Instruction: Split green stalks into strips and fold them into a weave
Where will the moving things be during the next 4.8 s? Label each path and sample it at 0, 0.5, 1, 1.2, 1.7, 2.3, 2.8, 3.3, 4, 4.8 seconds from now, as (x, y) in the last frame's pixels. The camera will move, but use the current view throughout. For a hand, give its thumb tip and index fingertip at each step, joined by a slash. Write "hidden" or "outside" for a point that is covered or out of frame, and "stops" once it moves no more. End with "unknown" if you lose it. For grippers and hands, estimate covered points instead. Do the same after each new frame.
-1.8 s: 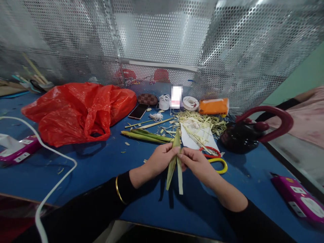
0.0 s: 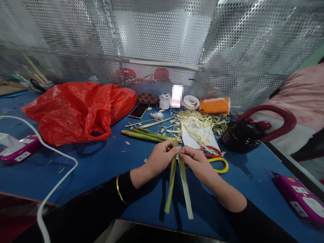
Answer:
green stalk split into strips: (173, 171) (163, 172) (163, 173) (165, 171) (178, 156) (173, 142) (176, 140) (177, 140) (178, 139) (178, 138)
pale green peeled strip: (185, 186) (206, 180) (194, 131) hidden hidden hidden hidden hidden hidden hidden
left hand: (182, 147)/(176, 153) (170, 138)/(168, 145) (170, 137)/(170, 145) (170, 137)/(170, 144) (180, 149)/(177, 149) (176, 143)/(172, 144) (181, 151)/(179, 153) (185, 150)/(182, 154) (182, 147)/(181, 153) (177, 145)/(181, 149)
right hand: (179, 154)/(183, 162) (185, 158)/(187, 161) (203, 133)/(203, 135) (166, 165)/(170, 167) (178, 154)/(178, 159) (176, 154)/(180, 159) (177, 153)/(180, 156) (178, 154)/(179, 156) (181, 151)/(180, 153) (182, 149)/(181, 151)

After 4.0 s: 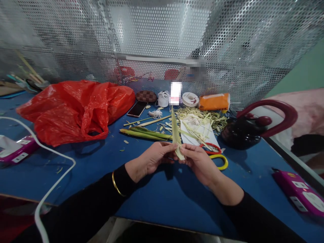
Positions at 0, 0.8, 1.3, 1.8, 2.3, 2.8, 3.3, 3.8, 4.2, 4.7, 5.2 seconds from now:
green stalk split into strips: (176, 136) (176, 136) (178, 144) (177, 151) (177, 147) (178, 155) (176, 154) (177, 160) (174, 157) (176, 170) (169, 174)
left hand: (181, 145)/(180, 151) (175, 143)/(179, 147) (183, 149)/(179, 152) (180, 149)/(173, 153) (183, 149)/(181, 152) (183, 149)/(181, 154) (183, 145)/(183, 154) (185, 148)/(183, 154) (186, 146)/(181, 157) (180, 144)/(173, 153) (185, 147)/(182, 157)
right hand: (179, 149)/(178, 151) (181, 146)/(180, 149) (182, 143)/(181, 146) (173, 154)/(177, 159) (175, 152)/(174, 158) (176, 150)/(181, 156) (178, 153)/(177, 157) (178, 150)/(181, 158) (180, 152)/(181, 160) (177, 150)/(181, 159) (180, 152)/(184, 160)

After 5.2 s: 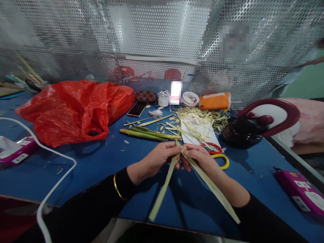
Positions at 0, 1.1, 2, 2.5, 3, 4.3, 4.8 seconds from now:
green stalk split into strips: (170, 174) (181, 164) (170, 142) (167, 138) (165, 137) (150, 124) (176, 150)
left hand: (186, 147)/(183, 157) (176, 136)/(171, 148) (166, 130)/(162, 136) (173, 137)/(177, 139) (168, 136)/(173, 137) (155, 133)/(158, 131) (181, 156)/(185, 158)
right hand: (181, 152)/(185, 160) (186, 144)/(188, 148) (175, 152)/(174, 158) (176, 149)/(172, 156) (174, 156)/(176, 160) (226, 125)/(223, 125) (196, 137)/(195, 140)

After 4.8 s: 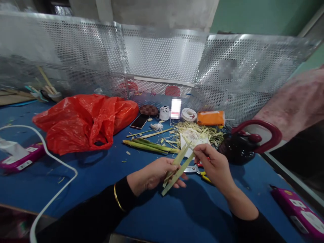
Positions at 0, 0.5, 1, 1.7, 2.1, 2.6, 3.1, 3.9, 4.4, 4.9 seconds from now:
green stalk split into strips: (177, 163) (179, 168) (174, 158) (169, 149) (166, 152) (164, 150) (164, 152) (164, 156) (163, 151) (162, 152)
left hand: (181, 169)/(185, 171) (181, 176)/(185, 175) (177, 157)/(179, 163) (171, 151)/(174, 150) (170, 152)/(169, 149) (171, 150)/(170, 150) (169, 149)/(170, 149) (168, 150)/(168, 152) (166, 148)/(167, 153) (166, 146)/(166, 152)
right hand: (195, 151)/(194, 154) (197, 149)/(196, 151) (202, 145)/(204, 142) (171, 174)/(179, 171) (170, 176)/(181, 172) (171, 170)/(176, 172) (171, 166)/(174, 179) (201, 155)/(196, 153) (179, 124)/(179, 123) (145, 134)/(145, 131)

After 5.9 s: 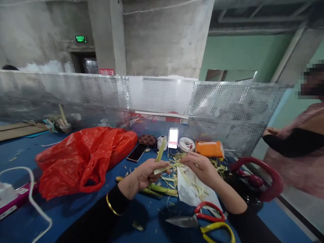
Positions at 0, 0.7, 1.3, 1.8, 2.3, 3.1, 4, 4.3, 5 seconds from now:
green stalk split into strips: (159, 157) (162, 164) (164, 167) (165, 172) (168, 178) (159, 166) (160, 166) (160, 166) (177, 170)
narrow green strip: (167, 168) (172, 168) (175, 175) (178, 172) (169, 179) hidden hidden hidden hidden
left hand: (171, 162)/(169, 168) (174, 168)/(170, 170) (176, 172)/(173, 174) (173, 167)/(176, 170) (173, 177)/(175, 176) (162, 157)/(164, 160) (164, 160)/(165, 164) (164, 160)/(165, 164) (174, 182)/(177, 188)
right hand: (184, 160)/(180, 165) (177, 161)/(179, 168) (175, 168)/(177, 171) (178, 164)/(181, 168) (171, 176)/(173, 179) (162, 188)/(170, 187) (161, 187)/(171, 189) (161, 189)/(171, 189) (170, 170)/(172, 173)

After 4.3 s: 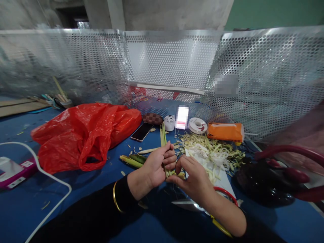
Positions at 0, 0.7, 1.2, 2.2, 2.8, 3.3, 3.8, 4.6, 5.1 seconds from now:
green stalk split into strips: (166, 148) (187, 154) (194, 156) (184, 161) (174, 150) (174, 150) (174, 150) (174, 151) (188, 160)
left hand: (171, 142)/(172, 147) (182, 167)/(186, 174) (185, 152)/(194, 169) (191, 164)/(192, 169) (179, 148)/(185, 149) (180, 148)/(186, 149) (181, 150)/(186, 150) (180, 150)/(184, 151) (190, 174)/(190, 177)
right hand: (167, 175)/(179, 176) (179, 155)/(181, 158) (199, 144)/(198, 147) (192, 146)/(186, 146) (178, 168)/(183, 145) (177, 168)/(182, 146) (178, 166)/(181, 147) (177, 168)/(180, 147) (187, 152)/(186, 154)

